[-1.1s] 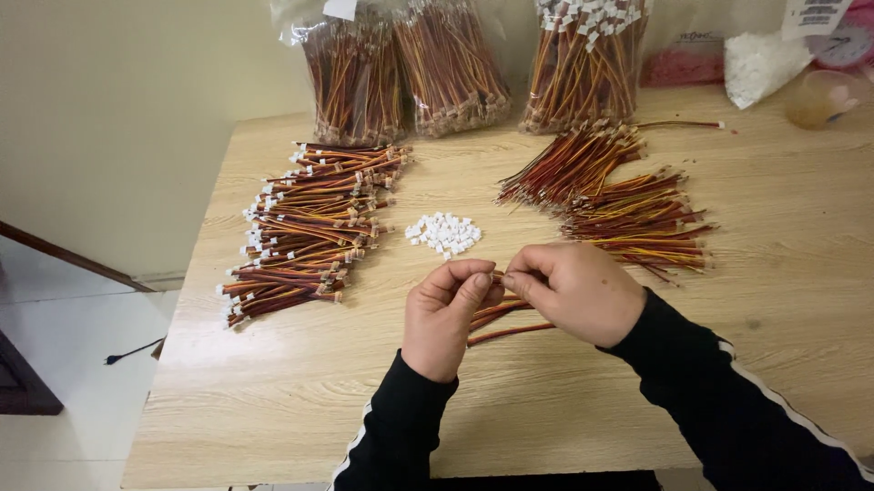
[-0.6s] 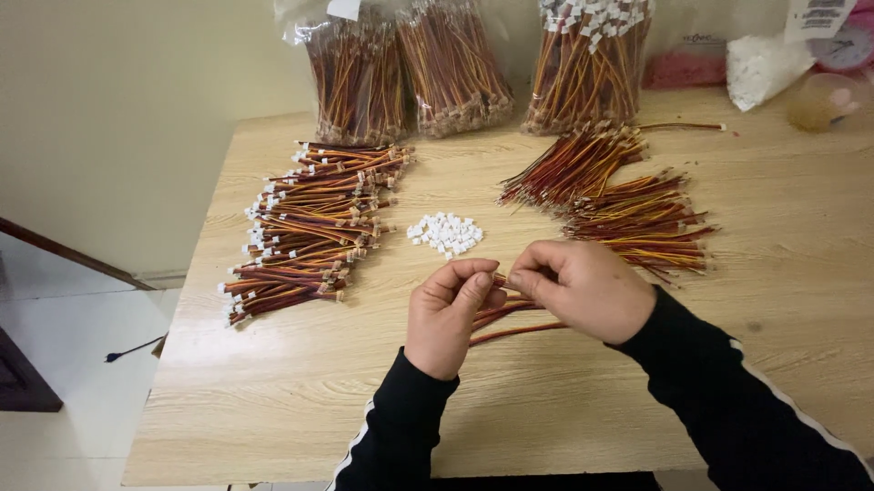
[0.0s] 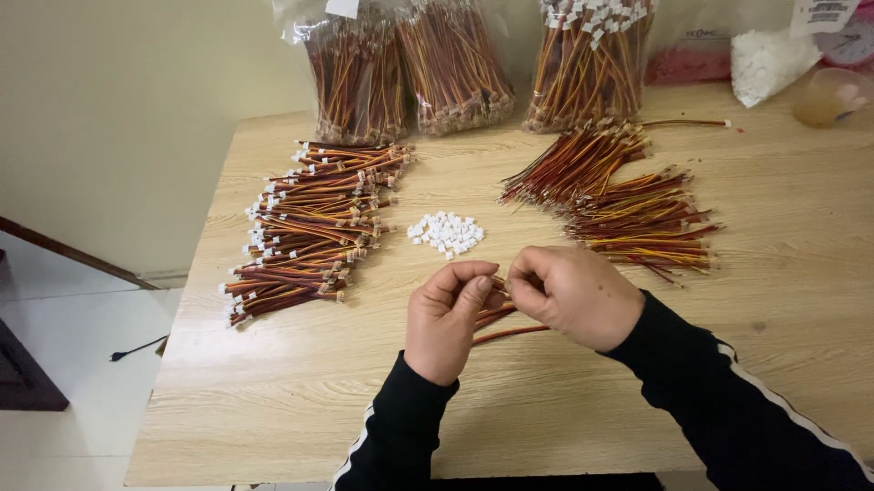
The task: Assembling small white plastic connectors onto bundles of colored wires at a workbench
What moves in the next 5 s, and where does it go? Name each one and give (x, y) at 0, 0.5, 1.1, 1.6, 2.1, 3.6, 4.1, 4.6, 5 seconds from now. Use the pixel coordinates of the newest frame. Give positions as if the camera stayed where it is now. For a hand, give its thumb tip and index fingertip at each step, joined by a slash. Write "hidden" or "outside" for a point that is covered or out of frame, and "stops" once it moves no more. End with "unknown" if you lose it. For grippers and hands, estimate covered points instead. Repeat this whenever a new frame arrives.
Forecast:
red-orange wire lead with connector: (500, 284) (499, 282) (502, 284) (500, 286) (498, 282) (498, 280) (537, 283) (497, 275) (499, 280)
right hand: (507, 287)/(518, 290) (508, 288)/(510, 292) (506, 288)/(517, 293) (509, 284)/(515, 297) (508, 284)/(513, 292) (512, 283)/(514, 290) (507, 276)/(512, 285) (509, 277)/(504, 274) (506, 286)/(511, 292)

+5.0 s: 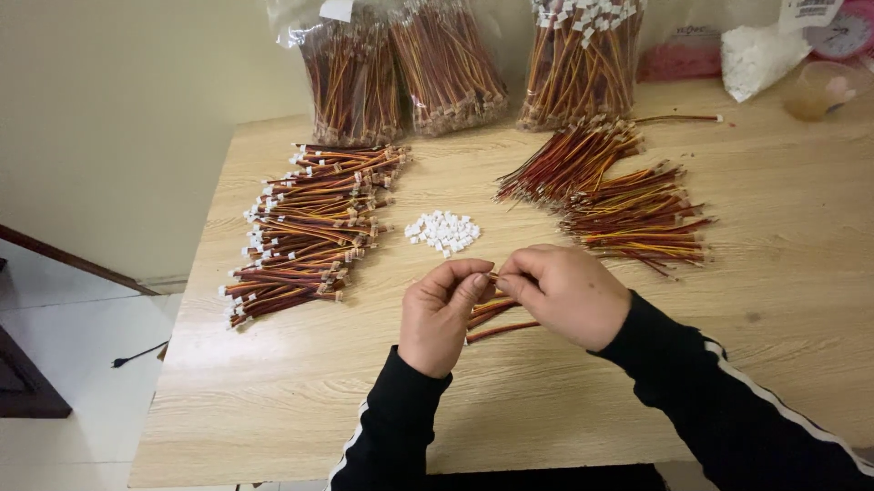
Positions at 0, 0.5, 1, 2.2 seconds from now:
small bunch of wires with white connectors: (501, 310) (501, 310) (501, 310) (533, 309)
left hand: (482, 276)/(487, 264) (486, 275)/(491, 266) (450, 292)/(450, 287) (504, 339)/(496, 309)
right hand: (502, 281)/(507, 288) (504, 275)/(508, 284) (630, 214)/(624, 210) (671, 147)/(670, 152)

